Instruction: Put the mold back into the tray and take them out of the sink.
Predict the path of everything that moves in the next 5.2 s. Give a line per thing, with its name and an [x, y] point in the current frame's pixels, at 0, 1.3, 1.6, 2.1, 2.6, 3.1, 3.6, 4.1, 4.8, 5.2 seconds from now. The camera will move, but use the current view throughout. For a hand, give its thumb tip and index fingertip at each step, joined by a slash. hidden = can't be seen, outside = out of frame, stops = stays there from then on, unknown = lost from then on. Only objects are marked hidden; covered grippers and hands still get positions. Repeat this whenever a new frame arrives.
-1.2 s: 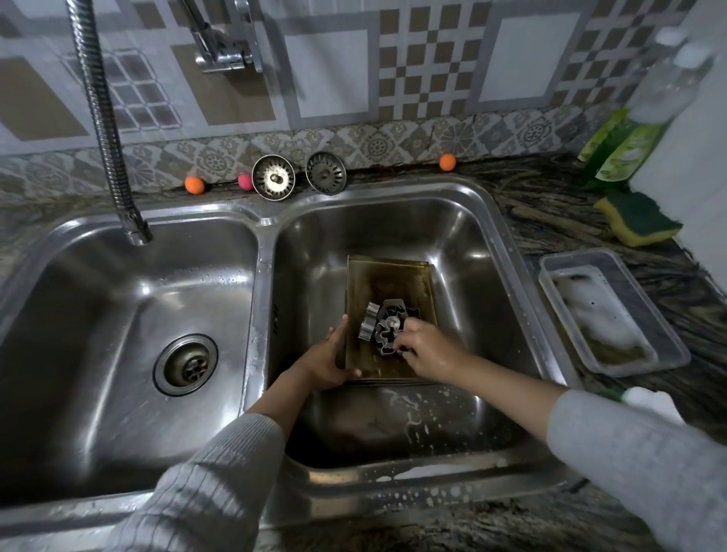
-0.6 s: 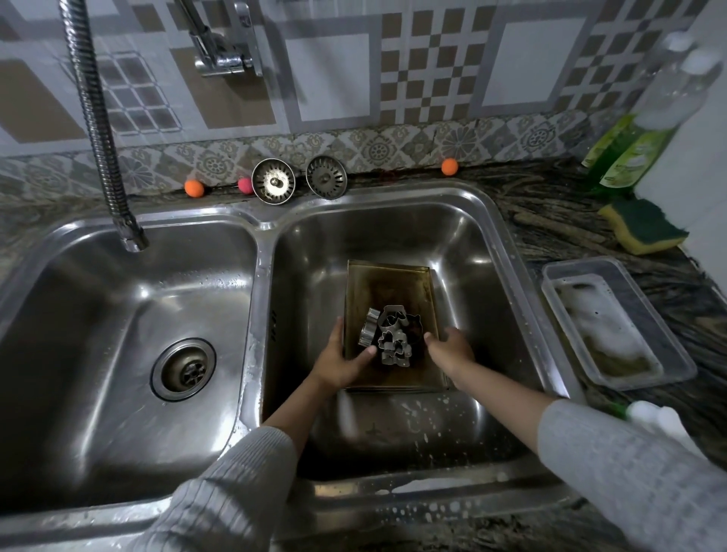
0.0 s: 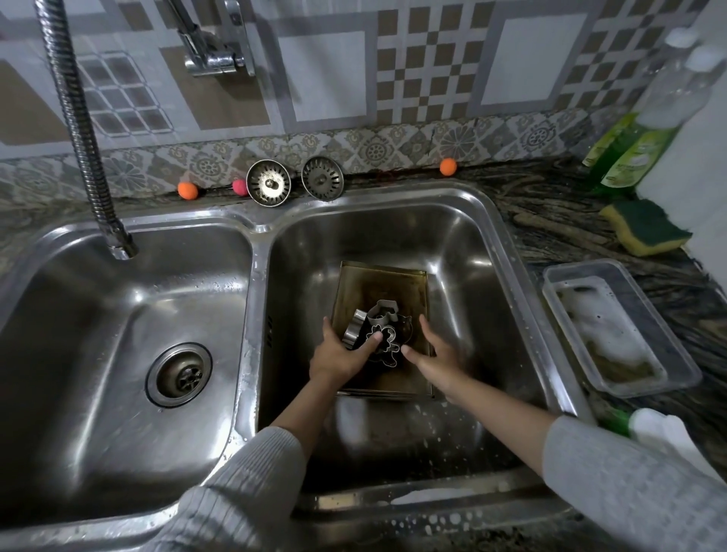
stack of golden metal baking trays: [382, 330] [408, 183] [393, 161] [379, 130] [367, 80] [382, 83] [382, 66] [380, 41] [380, 43] [361, 228]
bunch of metal cookie molds: [378, 330] [396, 200] [384, 186] [373, 166] [364, 127] [372, 124] [373, 107] [368, 88] [367, 95] [353, 237]
left hand: [382, 333]/[326, 315] [382, 215]/[381, 226] [371, 209]/[377, 210] [364, 195]/[366, 186] [356, 158]/[352, 140] [361, 152]/[352, 127] [360, 139]/[351, 110] [357, 124]/[346, 94] [357, 140]/[346, 102] [330, 254]/[324, 186]
right hand: [398, 346]/[420, 312] [411, 253]/[430, 194] [407, 244]/[413, 186] [406, 226]/[421, 158] [403, 191]/[427, 98] [405, 187]/[440, 95] [405, 174]/[444, 75] [402, 156]/[431, 52] [406, 181]/[441, 62] [366, 310]/[423, 214]

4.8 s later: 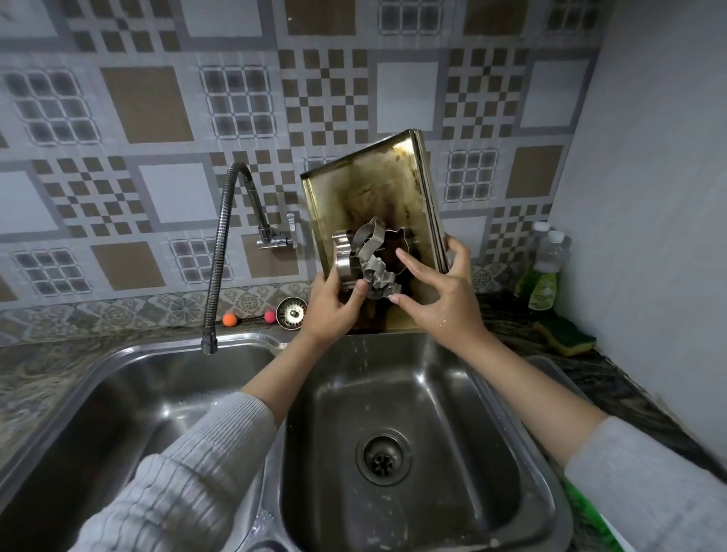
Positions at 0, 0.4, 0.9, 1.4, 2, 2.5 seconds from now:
stack of golden metal baking trays: [376, 239] [371, 317] [255, 462] outside outside [9, 373]
bunch of metal cookie molds: [370, 258] [366, 323] [248, 464] outside outside [7, 370]
left hand: [366, 278]/[357, 261] [355, 329]/[346, 302] [231, 476]/[226, 405] outside outside outside
right hand: [392, 296]/[402, 246] [375, 360]/[401, 309] [240, 540]/[285, 445] outside outside/[6, 387] [1, 388]/[50, 360]

